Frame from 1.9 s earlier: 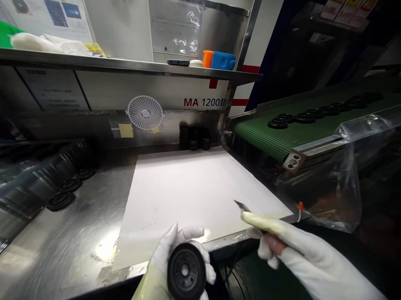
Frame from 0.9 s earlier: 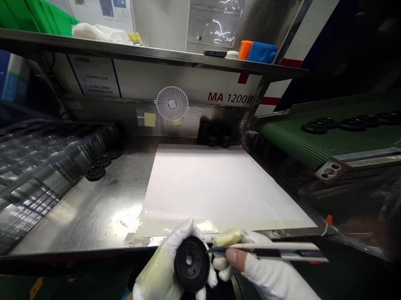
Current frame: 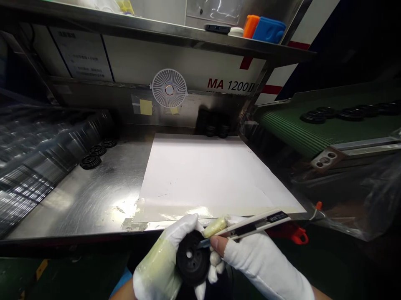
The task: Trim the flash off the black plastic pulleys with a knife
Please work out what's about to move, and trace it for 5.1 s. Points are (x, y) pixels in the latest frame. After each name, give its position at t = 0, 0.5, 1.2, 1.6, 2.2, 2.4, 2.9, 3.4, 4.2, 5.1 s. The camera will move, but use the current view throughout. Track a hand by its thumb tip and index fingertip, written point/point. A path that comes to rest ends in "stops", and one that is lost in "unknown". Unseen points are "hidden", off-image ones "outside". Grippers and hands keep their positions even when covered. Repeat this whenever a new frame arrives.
white utility knife: (244, 230) (244, 228) (245, 232) (244, 239) (244, 238) (242, 243) (245, 221) (235, 221) (240, 223) (354, 147)
black plastic pulley: (192, 257) (193, 258) (190, 240) (190, 243) (189, 244) (190, 246) (198, 264) (195, 262) (198, 267) hidden
left hand: (193, 214)/(219, 242) (195, 213)/(219, 242) (206, 241)/(199, 202) (205, 242)/(199, 205) (203, 247)/(199, 206) (205, 244)/(199, 204) (212, 281)/(219, 219) (210, 286)/(218, 211) (219, 287)/(223, 223) unknown
right hand: (212, 235)/(215, 263) (213, 231)/(216, 262) (214, 226)/(212, 237) (212, 231)/(205, 238) (214, 232)/(208, 235) (214, 244)/(209, 239) (218, 239)/(208, 231) (223, 238)/(214, 247) (223, 239)/(226, 250) (333, 138)/(316, 131)

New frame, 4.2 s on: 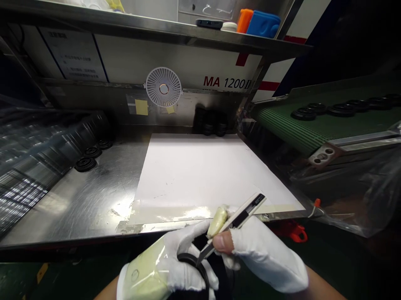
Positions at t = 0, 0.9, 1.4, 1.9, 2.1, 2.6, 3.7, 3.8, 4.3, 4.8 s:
white utility knife: (233, 225) (350, 143) (265, 162) (211, 175) (192, 185) (185, 201) (179, 216) (184, 210) (178, 216) (174, 214)
black plastic pulley: (194, 269) hidden hidden (82, 168) stops
black plastic pulley: (303, 115) (303, 115) (312, 103) (201, 187) (182, 204) (169, 209) (169, 202) (169, 202) stops
right hand: (215, 242)/(219, 253) (329, 134)/(312, 127) (302, 101)/(307, 101) (210, 173)/(206, 178) (190, 190)/(188, 189) (189, 206)/(186, 210) (186, 213)/(184, 221) (187, 212)/(184, 220) (183, 217)/(179, 224) (179, 216)/(176, 223)

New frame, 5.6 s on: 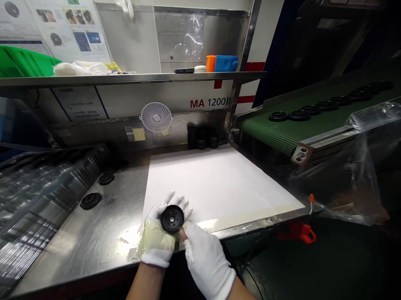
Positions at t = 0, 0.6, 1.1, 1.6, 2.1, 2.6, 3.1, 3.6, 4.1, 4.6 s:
white utility knife: (184, 230) (177, 236) (179, 232) (179, 227) (185, 220) (186, 220) (185, 220) (185, 223) stops
left hand: (169, 204)/(171, 193) (167, 201)/(164, 197) (165, 204)/(163, 195) (168, 198)/(167, 193) (168, 198)/(169, 196) (170, 198)/(171, 196) (171, 199)/(171, 197) (168, 199)/(168, 197) (166, 201)/(165, 196) (168, 203)/(171, 195)
right hand: (187, 232)/(185, 239) (185, 236)/(183, 244) (184, 234)/(182, 240) (185, 231)/(183, 237) (191, 226)/(187, 230) (192, 225)/(189, 230) (193, 227)/(188, 229) (190, 228)/(187, 233) stops

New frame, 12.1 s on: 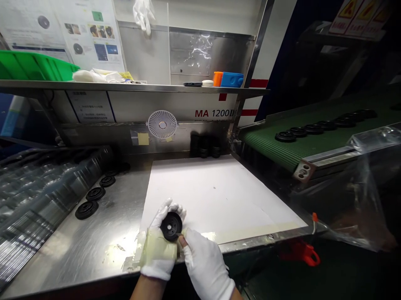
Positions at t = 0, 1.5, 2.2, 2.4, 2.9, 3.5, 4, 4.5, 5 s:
white utility knife: (182, 237) (184, 235) (178, 240) (185, 234) (186, 236) (184, 251) (232, 237) (279, 130) (264, 141)
black plastic pulley: (171, 227) (172, 227) (171, 226) (172, 229) (174, 230) (170, 226) (178, 228) (186, 234) (177, 239)
black plastic pulley: (285, 137) (285, 137) (285, 137) (285, 137) (285, 137) (285, 137) (285, 137) (278, 137) (257, 151)
left hand: (169, 209)/(169, 202) (170, 207)/(171, 203) (167, 210)/(167, 201) (169, 212)/(173, 204) (170, 215)/(174, 204) (166, 209)/(167, 202) (171, 207)/(174, 200) (181, 208)/(185, 204) (171, 210)/(178, 206)
right hand: (184, 237)/(184, 244) (186, 240)/(184, 244) (183, 242)/(181, 250) (188, 237)/(186, 244) (188, 239)/(186, 246) (183, 253)/(186, 262) (235, 242)/(239, 252) (269, 139)/(277, 135) (264, 148)/(264, 151)

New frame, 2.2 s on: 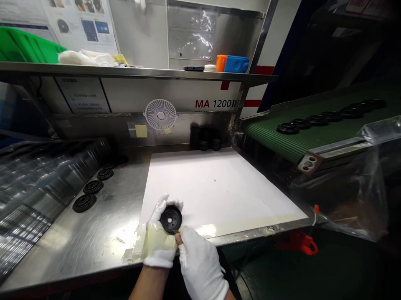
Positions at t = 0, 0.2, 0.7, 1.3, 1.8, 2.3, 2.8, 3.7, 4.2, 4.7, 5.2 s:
white utility knife: (178, 233) (186, 226) (186, 229) (184, 243) (233, 229) (286, 120) (270, 132) (231, 229) (235, 243) (232, 245) (232, 247)
black plastic pulley: (170, 219) (172, 223) (174, 223) (170, 219) (178, 221) (187, 228) (177, 233) (178, 232) (178, 246) (179, 256) (179, 259)
black plastic pulley: (288, 128) (288, 128) (288, 128) (288, 128) (288, 128) (284, 127) (261, 142) (227, 205) stops
left hand: (167, 203)/(166, 195) (168, 206)/(172, 197) (170, 208)/(174, 197) (165, 203)/(166, 195) (170, 201)/(174, 193) (181, 202)/(185, 197) (171, 203)/(178, 200) (169, 214)/(181, 209) (174, 219)/(195, 232) (177, 226)/(195, 247) (178, 227)/(197, 257)
right hand: (183, 235)/(181, 242) (188, 230)/(187, 236) (188, 232)/(187, 239) (183, 246)/(187, 255) (236, 234)/(240, 244) (275, 129)/(283, 125) (268, 139)/(269, 142) (238, 207)/(231, 194) (198, 243)/(194, 237) (193, 247)/(197, 258) (194, 247)/(199, 268)

